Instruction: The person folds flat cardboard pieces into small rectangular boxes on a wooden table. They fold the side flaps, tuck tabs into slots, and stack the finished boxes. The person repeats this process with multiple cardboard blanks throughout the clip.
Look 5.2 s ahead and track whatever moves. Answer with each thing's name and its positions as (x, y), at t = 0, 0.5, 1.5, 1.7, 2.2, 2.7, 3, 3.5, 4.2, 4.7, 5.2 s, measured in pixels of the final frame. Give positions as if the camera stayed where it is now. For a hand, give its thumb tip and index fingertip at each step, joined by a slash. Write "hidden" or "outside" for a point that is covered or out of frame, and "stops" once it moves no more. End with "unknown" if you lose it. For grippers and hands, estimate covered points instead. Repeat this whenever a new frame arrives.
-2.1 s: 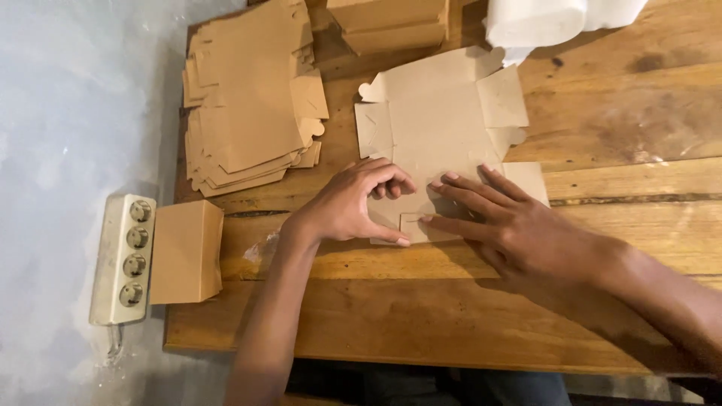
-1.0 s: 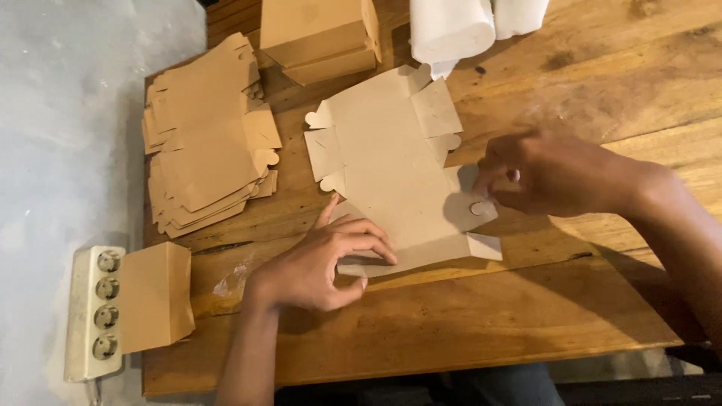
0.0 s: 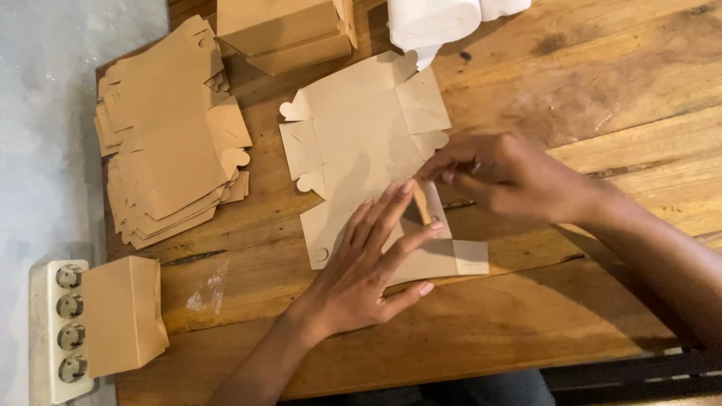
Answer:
flat die-cut cardboard box blank: (372, 175) (366, 187) stops
left hand: (433, 284)/(438, 227) (420, 273)/(423, 236) (415, 257)/(411, 234) (413, 255)/(409, 234) (411, 255)/(408, 234) (413, 256)/(401, 233) stops
right hand: (449, 177)/(420, 179) (444, 250)/(402, 145) (419, 209)/(401, 137) (425, 226)/(400, 141) (433, 270)/(395, 145) (420, 220)/(399, 138) (414, 199)/(403, 140) (425, 245)/(399, 138) (420, 228)/(399, 139) (417, 202)/(403, 140) (433, 254)/(395, 145)

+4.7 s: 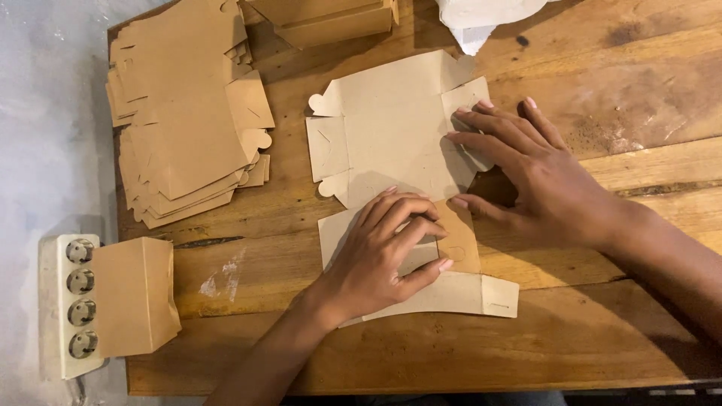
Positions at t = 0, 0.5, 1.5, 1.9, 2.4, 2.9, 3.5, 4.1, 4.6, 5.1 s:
flat die-cut cardboard box blank: (399, 184) (398, 184) (397, 190) (400, 195) (387, 205) (377, 206) (383, 197) stops
left hand: (449, 261)/(437, 236) (448, 259)/(437, 236) (436, 266)/(433, 239) (328, 257)/(317, 214) (322, 263)/(309, 230) (337, 242)/(339, 216) (349, 273)/(342, 215) (357, 288)/(344, 209) (345, 238)/(343, 207) (349, 261)/(348, 210)
right hand: (457, 205)/(448, 134) (468, 261)/(439, 140) (458, 216)/(439, 141) (462, 204)/(436, 151) (462, 275)/(381, 199) (438, 277)/(353, 248) (431, 267)/(357, 250) (431, 307)/(361, 276) (423, 277)/(361, 281) (426, 278)/(361, 280)

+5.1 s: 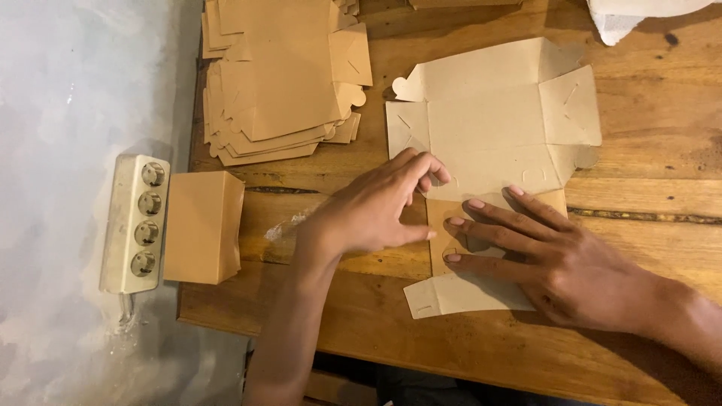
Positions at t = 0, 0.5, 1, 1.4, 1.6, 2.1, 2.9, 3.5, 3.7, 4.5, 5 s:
flat die-cut cardboard box blank: (490, 178) (489, 179) (490, 179) (491, 180) (490, 180) (489, 179) (491, 178) (491, 181) (491, 181) (497, 183) (503, 187)
left hand: (431, 239)/(440, 187) (434, 280)/(450, 180) (430, 230)/(444, 179) (428, 208)/(444, 185) (431, 232)/(446, 186) (433, 266)/(448, 182) (432, 234)/(445, 185) (433, 235)/(445, 193) (436, 265)/(445, 196) (435, 242)/(440, 197) (437, 209)/(442, 195)
right hand: (513, 271)/(451, 258) (511, 274)/(450, 258) (517, 272)/(452, 259) (514, 272)/(450, 262) (512, 272)/(450, 260) (514, 273)/(451, 262) (512, 276)/(451, 262) (512, 272)/(450, 262) (511, 276)/(451, 263) (607, 213)/(561, 217) (608, 232)/(574, 203)

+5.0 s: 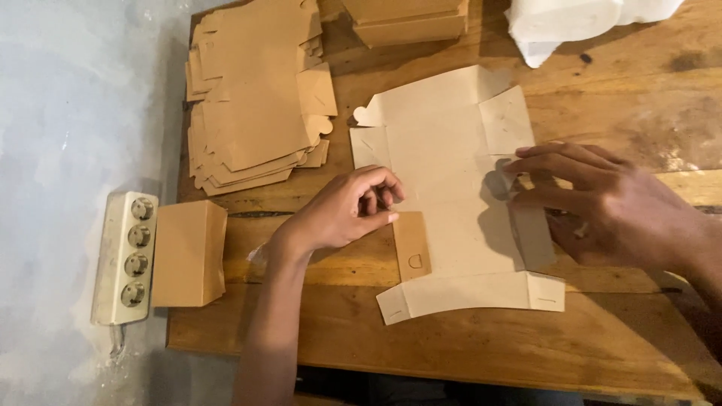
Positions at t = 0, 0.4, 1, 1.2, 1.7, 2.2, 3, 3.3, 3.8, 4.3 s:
flat die-cut cardboard box blank: (451, 194) (455, 199) (480, 270) (459, 273) (481, 275) (453, 275) (459, 249) (453, 245) (451, 234) (453, 240)
left hand: (396, 219)/(399, 206) (385, 257)/(399, 231) (342, 246)/(368, 229) (355, 208)/(358, 208) (468, 244)/(485, 192) (492, 272)/(493, 203) (483, 207)/(481, 187) (477, 197)/(479, 186) (481, 187)/(482, 179) (484, 207)/(482, 183)
right hand: (548, 227)/(512, 203) (554, 214)/(529, 203) (572, 193)/(554, 215) (540, 206)/(562, 234) (551, 197)/(555, 184) (510, 241)/(500, 204) (494, 204)/(467, 117) (495, 223)/(470, 113) (492, 172)/(474, 109) (497, 180)/(474, 113)

